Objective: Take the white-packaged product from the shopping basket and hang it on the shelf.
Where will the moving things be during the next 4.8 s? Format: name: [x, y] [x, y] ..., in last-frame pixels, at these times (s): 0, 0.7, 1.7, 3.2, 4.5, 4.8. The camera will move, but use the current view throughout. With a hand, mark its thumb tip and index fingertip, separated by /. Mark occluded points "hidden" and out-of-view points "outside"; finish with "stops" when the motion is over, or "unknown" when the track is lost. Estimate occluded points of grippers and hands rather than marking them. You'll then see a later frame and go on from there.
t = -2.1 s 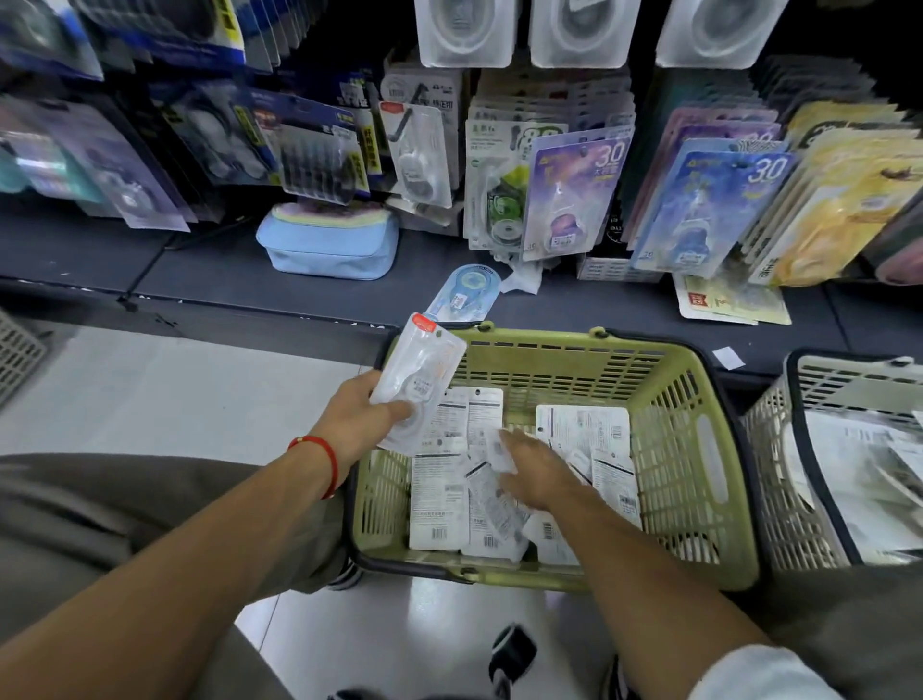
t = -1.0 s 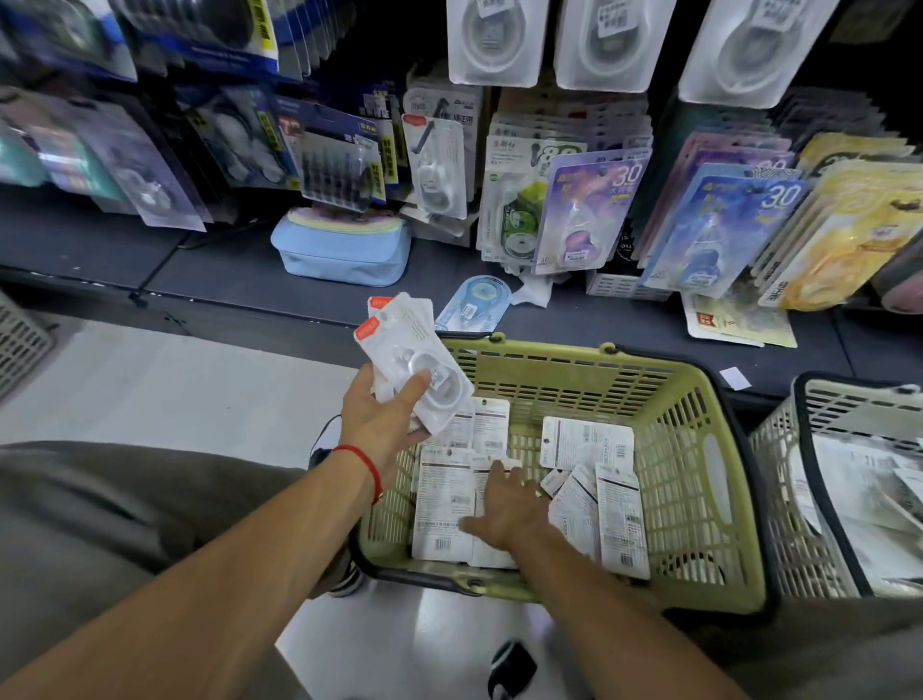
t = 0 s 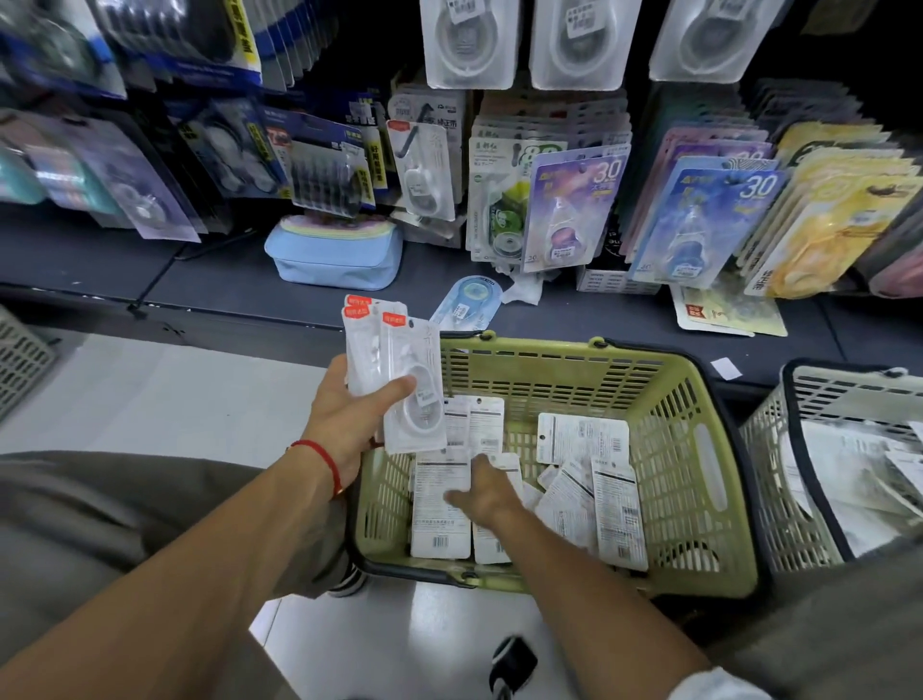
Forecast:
white correction tape pack: [363, 354] [479, 173] outside outside [557, 25] [554, 17]
white correction tape pack: [382, 368] [505, 183] outside outside outside outside
white correction tape pack: [412, 384] [565, 200] outside outside outside outside
white correction tape pack: [440, 505] [625, 170] outside outside hidden hidden
left hand: [413, 376]/[385, 352] [560, 202]/[513, 173] [618, 22]/outside [610, 67]/outside [574, 69]/[561, 7] [569, 66]/outside
right hand: [447, 491]/[467, 476] [611, 195]/[593, 151] outside outside [774, 12]/outside outside

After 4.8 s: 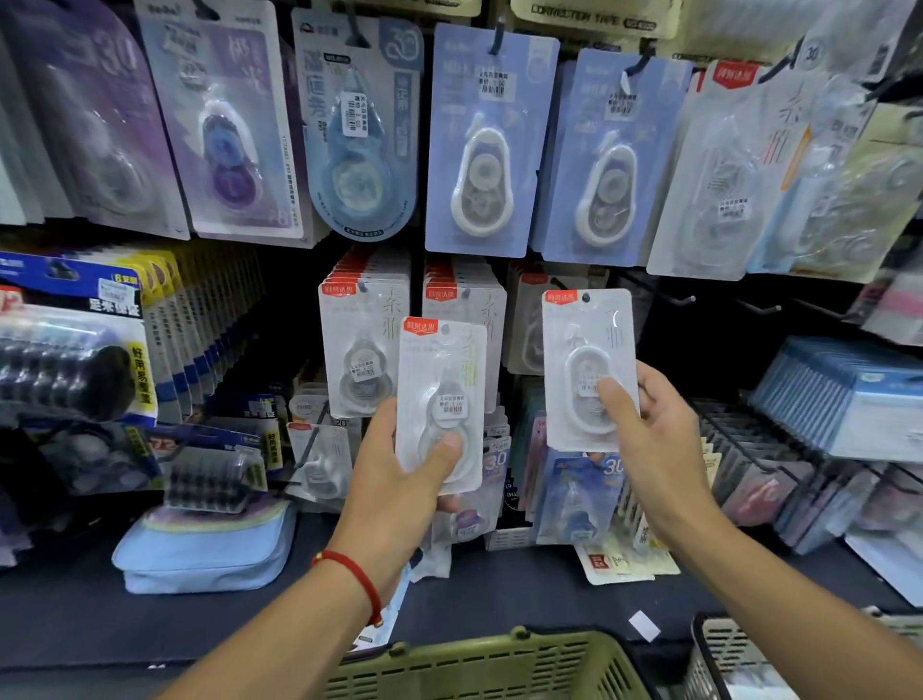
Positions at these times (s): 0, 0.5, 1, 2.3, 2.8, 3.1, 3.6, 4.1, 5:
white correction tape pack: [440, 404] [437, 402] [491, 411] [532, 310] [530, 323] stops
white correction tape pack: [590, 369] [545, 327] [546, 322] hidden hidden hidden hidden hidden hidden
left hand: [456, 431]/[439, 389] [443, 441]/[437, 389] [491, 452]/[472, 414] [453, 473]/[486, 387] [416, 564]/[451, 510] outside outside outside outside
right hand: [604, 380]/[605, 359] [554, 341]/[569, 330] [524, 418]/[510, 416] [530, 365]/[524, 317] [540, 435]/[527, 419] outside outside outside outside

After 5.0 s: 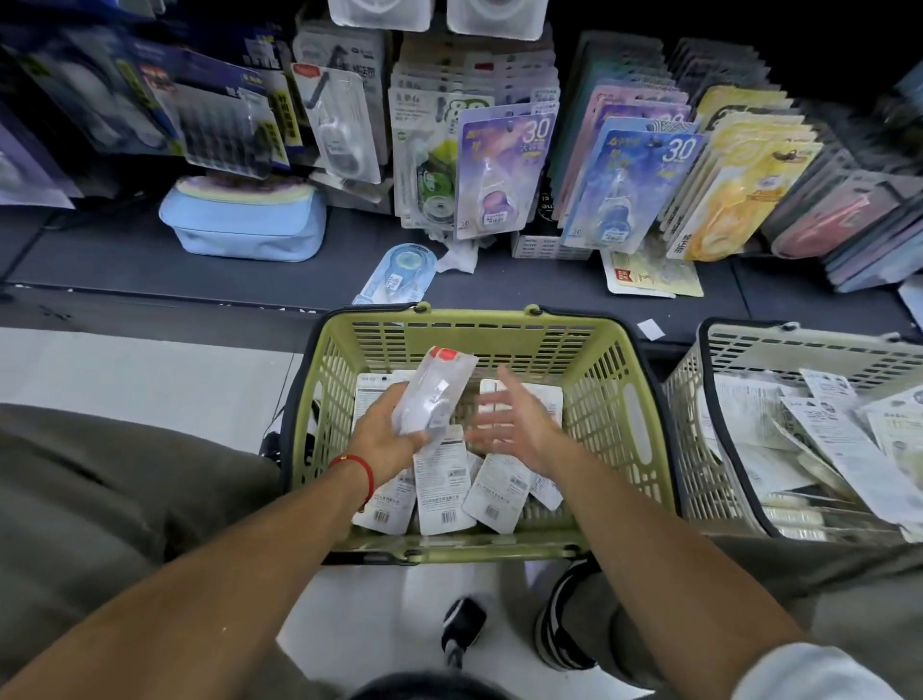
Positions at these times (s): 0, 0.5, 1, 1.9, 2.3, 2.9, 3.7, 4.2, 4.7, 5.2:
white correction tape pack: [423, 400] [401, 406] [447, 323] outside outside outside outside outside outside outside
white correction tape pack: [437, 393] [413, 403] [460, 318] outside outside outside outside outside hidden hidden
white correction tape pack: [498, 492] [495, 487] [512, 298] outside outside outside hidden hidden hidden hidden
left hand: [441, 431]/[426, 389] [411, 433]/[404, 398] [471, 340]/[468, 306] outside outside outside outside [519, 16]/outside [494, 83]/outside [443, 120]/[463, 34]
right hand: [487, 375]/[473, 410] [486, 450]/[516, 445] [512, 299]/[507, 297] outside [562, 3]/[556, 3] outside outside outside [609, 12]/outside [601, 17]/outside

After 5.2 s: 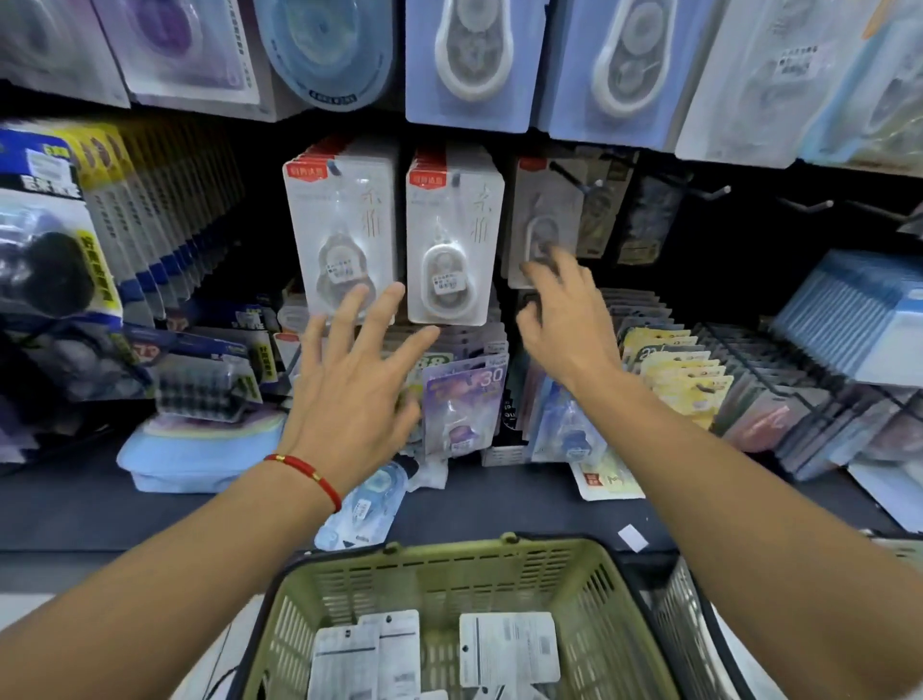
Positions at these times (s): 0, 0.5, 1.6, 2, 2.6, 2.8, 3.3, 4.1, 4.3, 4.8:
white correction tape pack: [545, 221] [549, 257] [549, 257] [549, 257] [549, 257] [549, 257] [549, 257] hidden hidden hidden
white correction tape pack: [343, 664] [343, 664] [301, 672] [337, 679] [326, 643] [318, 605] [424, 462] [427, 298] [415, 298] [414, 300]
white correction tape pack: hidden outside outside outside [344, 679] [340, 645] [470, 512] [471, 296] [456, 291] [462, 299]
white correction tape pack: [395, 649] [395, 649] [395, 649] [395, 649] [384, 679] [412, 639] [499, 465] [602, 248] [597, 242] [605, 245]
left hand: [408, 393]/[424, 330] outside/[304, 680] outside/[289, 662] [353, 668]/[345, 644] [344, 679]/[331, 622] [340, 644]/[321, 591] [458, 466]/[424, 435] [465, 311]/[436, 262] [457, 307]/[421, 255] [456, 314]/[424, 261]
right hand: [534, 304]/[529, 265] outside/[451, 686] [396, 678]/[405, 690] [371, 666]/[361, 652] [379, 683]/[395, 691] [418, 638]/[437, 644] [522, 457]/[502, 426] [577, 286]/[650, 220] [597, 281]/[625, 239] [611, 284]/[602, 266]

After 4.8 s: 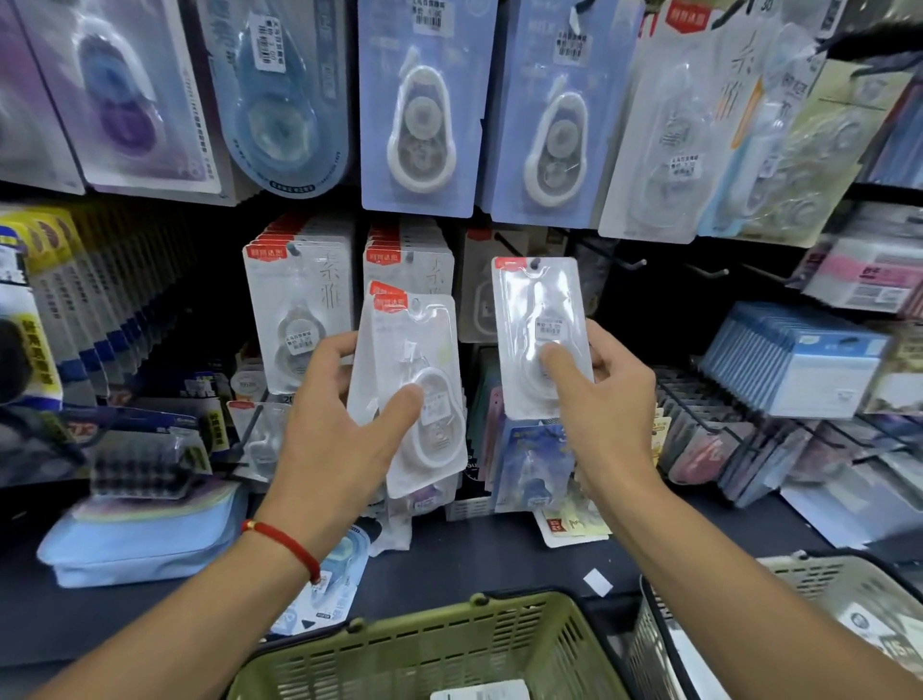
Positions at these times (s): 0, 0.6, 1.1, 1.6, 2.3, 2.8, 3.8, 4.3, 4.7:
white correction tape pack: [372, 368] [378, 389] [388, 383] [410, 371] [537, 331] [510, 303] [492, 299] stops
white correction tape pack: [420, 394] [454, 400] [551, 335] [500, 301] [500, 301] hidden hidden hidden hidden
white correction tape pack: [541, 336] [503, 299] [503, 299] hidden hidden hidden hidden hidden hidden
left hand: [414, 388]/[382, 340] [443, 405]/[397, 358] [407, 404]/[384, 351] [415, 391]/[406, 345] [423, 440]/[450, 390] [395, 439]/[415, 350] outside outside outside
right hand: [553, 351]/[544, 335] [450, 426]/[458, 409] [549, 350]/[556, 336] [499, 383]/[497, 368] [552, 353]/[556, 343] [505, 383]/[508, 327] outside outside outside

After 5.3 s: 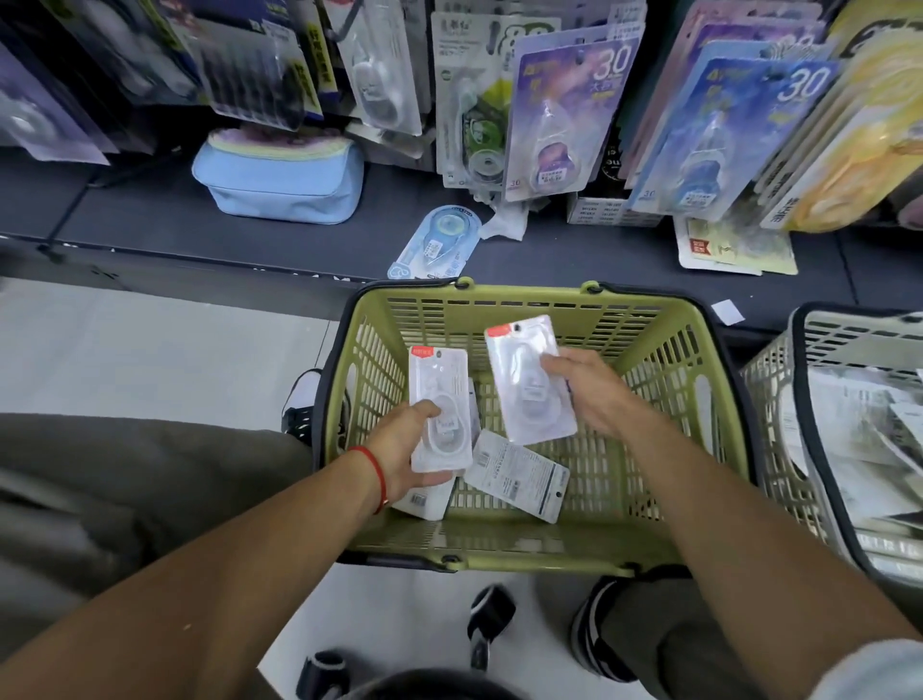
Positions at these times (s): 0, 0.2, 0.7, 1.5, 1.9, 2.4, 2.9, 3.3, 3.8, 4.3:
white correction tape pack: [440, 408] [433, 397] [409, 400] outside outside outside outside outside outside outside
white correction tape pack: [529, 380] [459, 396] [429, 421] hidden hidden hidden outside outside hidden hidden
white correction tape pack: [516, 475] [516, 475] [535, 496] outside outside outside hidden hidden hidden hidden
left hand: [446, 408]/[444, 407] [475, 417]/[465, 389] [443, 429]/[436, 395] outside outside outside outside outside outside outside
right hand: [539, 364]/[529, 370] [482, 363]/[480, 380] [505, 442]/[528, 461] [739, 8]/outside outside outside outside outside outside outside

